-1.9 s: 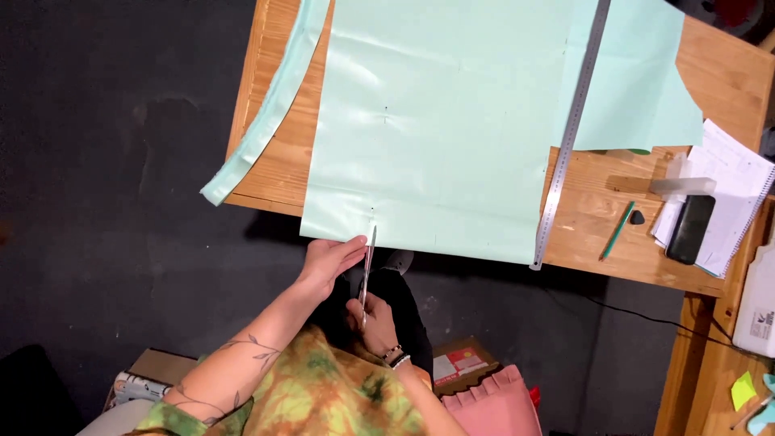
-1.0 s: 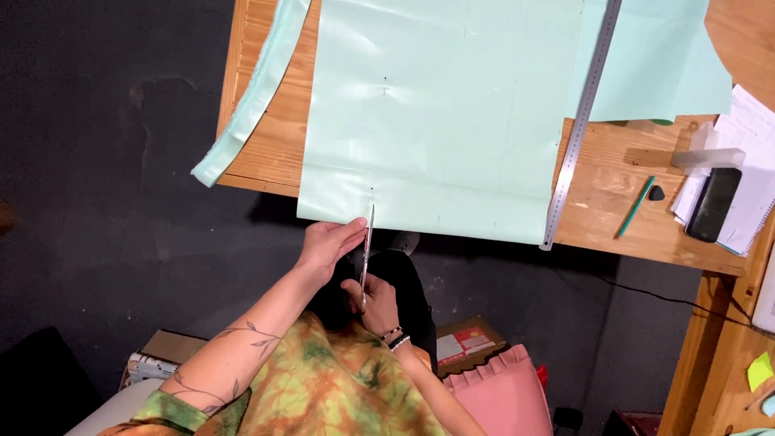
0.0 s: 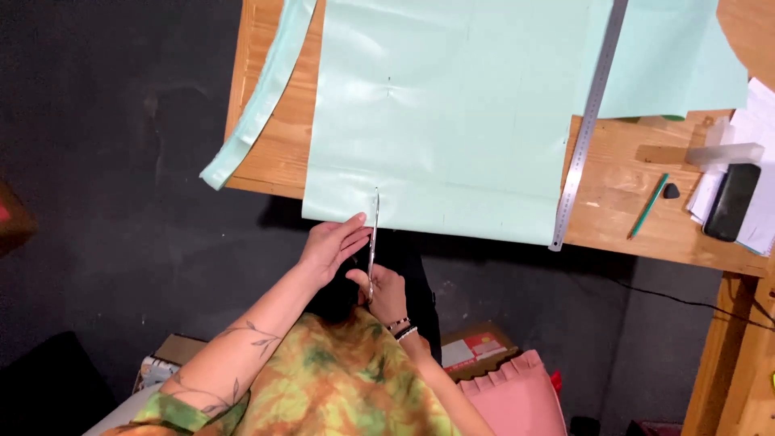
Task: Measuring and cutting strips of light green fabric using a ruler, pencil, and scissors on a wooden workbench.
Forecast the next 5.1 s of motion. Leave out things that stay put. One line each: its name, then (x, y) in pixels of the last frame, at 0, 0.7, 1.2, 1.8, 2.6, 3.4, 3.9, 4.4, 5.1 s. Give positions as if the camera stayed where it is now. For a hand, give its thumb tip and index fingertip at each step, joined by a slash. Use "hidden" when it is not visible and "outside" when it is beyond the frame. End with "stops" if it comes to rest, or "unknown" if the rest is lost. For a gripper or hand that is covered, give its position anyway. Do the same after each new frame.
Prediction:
metal scissors: (373, 245) (375, 236) (377, 223) (381, 207) (382, 190) (389, 161) (387, 160) (388, 148) (390, 128)
left hand: (366, 215)/(360, 223) (365, 216)/(359, 228) (364, 218)/(360, 229) (361, 218)/(359, 231) (358, 223)/(352, 232) (362, 221)/(358, 235) stops
right hand: (344, 266)/(364, 294) (346, 256)/(363, 285) (350, 243)/(367, 273) (352, 226)/(369, 261) (358, 210)/(368, 241) (366, 186)/(377, 211) (364, 179)/(379, 207) (362, 169)/(380, 199) (368, 146)/(380, 177)

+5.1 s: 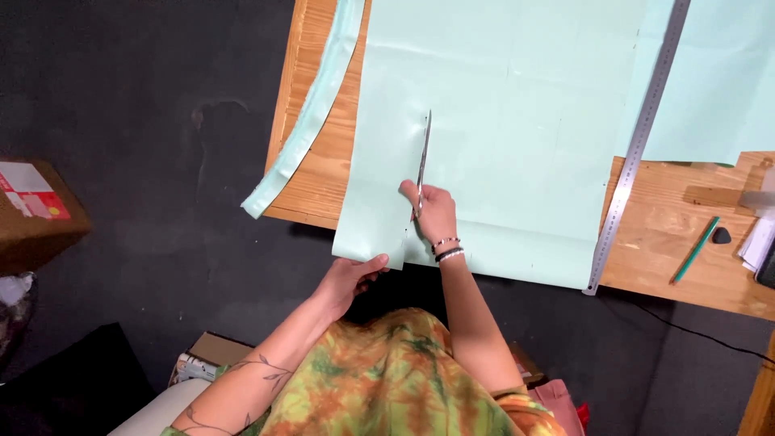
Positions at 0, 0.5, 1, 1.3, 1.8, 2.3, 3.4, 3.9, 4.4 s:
metal scissors: (423, 163) (424, 152) (425, 135) (431, 117) (431, 118) (433, 106) (429, 122) (434, 110) (435, 102)
light green fabric sheet: (499, 121) (500, 120) (500, 118) (499, 116) (505, 103) (507, 97) (517, 50) (514, 29) (515, 33)
left hand: (388, 260)/(385, 272) (386, 259)/(384, 269) (386, 259)/(384, 269) (390, 261)/(384, 271) (387, 262)/(383, 267) (387, 258)/(389, 280) (395, 22)/(378, 32) (407, 23)/(402, 18) (405, 32)/(399, 33)
right hand: (400, 181)/(410, 210) (399, 170)/(412, 199) (401, 154)/(414, 184) (413, 137)/(417, 170) (410, 131)/(433, 164) (409, 121)/(426, 156) (407, 138)/(413, 161) (417, 125)/(424, 151) (412, 115)/(420, 141)

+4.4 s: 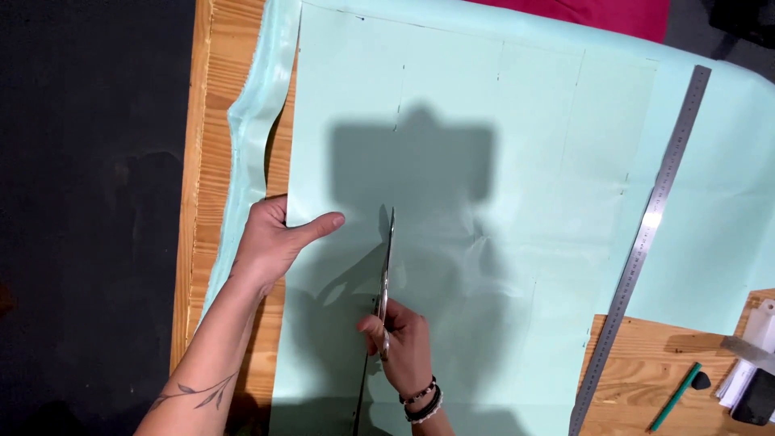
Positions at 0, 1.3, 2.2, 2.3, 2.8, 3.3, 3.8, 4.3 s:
metal scissors: (386, 283) (390, 230) (396, 206) (396, 205) (401, 180) (400, 178) (403, 158) (401, 156)
left hand: (340, 219)/(334, 211) (344, 219)/(339, 207) (345, 217)/(340, 210) (344, 219)/(340, 211) (349, 215)/(342, 210) (347, 215)/(341, 210) (351, 213)/(346, 208) (323, 35)/(300, 50)
right hand: (357, 314)/(369, 339) (365, 261)/(376, 297) (367, 231)/(376, 265) (367, 232)/(372, 264) (373, 205)/(378, 240) (374, 200)/(377, 233) (370, 178)/(382, 220) (373, 181)/(393, 220)

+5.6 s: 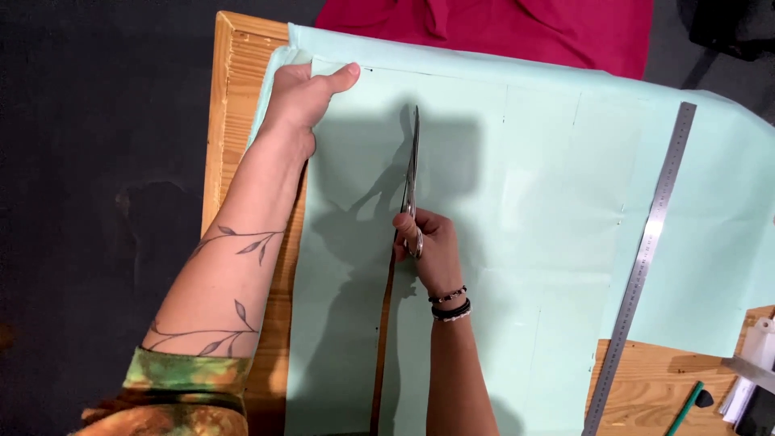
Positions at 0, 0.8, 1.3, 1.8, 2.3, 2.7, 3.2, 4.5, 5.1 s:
metal scissors: (412, 184) (416, 170) (411, 166) (410, 154) (410, 156) (408, 155) (411, 163) (594, 425) (591, 420)
light green fabric sheet: (490, 252) (494, 251) (492, 252) (495, 252) (494, 253) (493, 253) (492, 257) (486, 274) (505, 298)
left hand: (360, 70)/(342, 82) (360, 71)/(342, 81) (356, 73)/(345, 84) (359, 77)/(351, 85) (361, 74)/(355, 82) (359, 76)/(354, 84) (357, 77)/(353, 85) (345, 95)/(278, 88) (374, 147)/(294, 140)
right hand: (393, 211)/(406, 249) (391, 197)/(411, 236) (383, 191)/(403, 231) (381, 176)/(399, 219) (378, 180)/(397, 220) (379, 175)/(397, 219) (379, 189)/(402, 229) (563, 428)/outside (565, 433)/outside

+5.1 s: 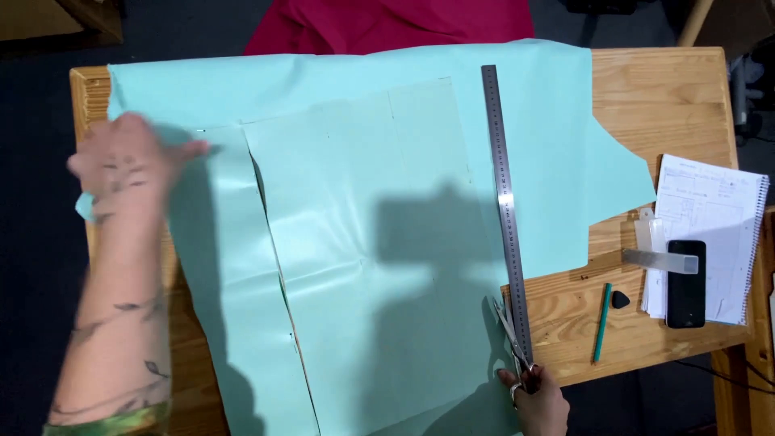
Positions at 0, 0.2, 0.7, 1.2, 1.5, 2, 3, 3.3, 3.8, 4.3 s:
metal scissors: (515, 346) (515, 346) (558, 330) (577, 321) stops
long steel ruler: (509, 225) (509, 225) (509, 225) (509, 225) (509, 225) (509, 225) (334, 238) (311, 260) (327, 248) (225, 236)
green pencil: (602, 322) (602, 322) (602, 322) (602, 322) (587, 308) (590, 299) (395, 390) (356, 390) (365, 363) (271, 318)
left hand: (218, 142)/(146, 153) (343, 121)/(314, 68) (359, 146)/(341, 95) unknown
right hand: (500, 368)/(524, 386) (506, 370)/(524, 383) (537, 358)/(554, 373) (570, 349)/(574, 349) (594, 341)/(605, 331) (585, 322)/(592, 331) (368, 386)/(391, 368) (336, 380)/(360, 368) (346, 354)/(370, 340) (263, 324)/(286, 303)

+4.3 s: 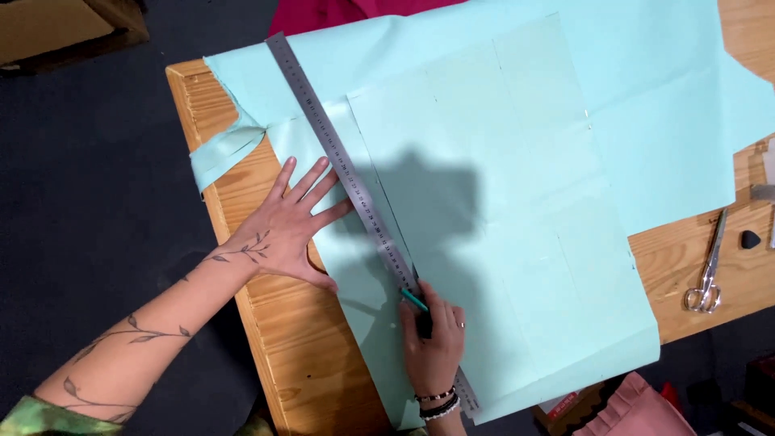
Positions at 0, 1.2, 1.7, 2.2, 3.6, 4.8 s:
long steel ruler: (373, 224) (387, 221) (383, 213) (382, 206) (378, 210) (386, 214)
green pencil: (414, 300) (403, 313) (402, 334) (403, 338) (402, 342) (413, 336)
left hand: (336, 298)/(353, 201) (369, 168)/(349, 117) (369, 166)/(353, 117) (375, 168)/(356, 112) (377, 237)/(396, 156) (388, 226)/(370, 177)
right hand: (405, 307)/(421, 284) (412, 315)/(428, 288) (401, 331)/(421, 305) (367, 366)/(416, 321) (373, 365)/(419, 329) (390, 358)/(435, 321)

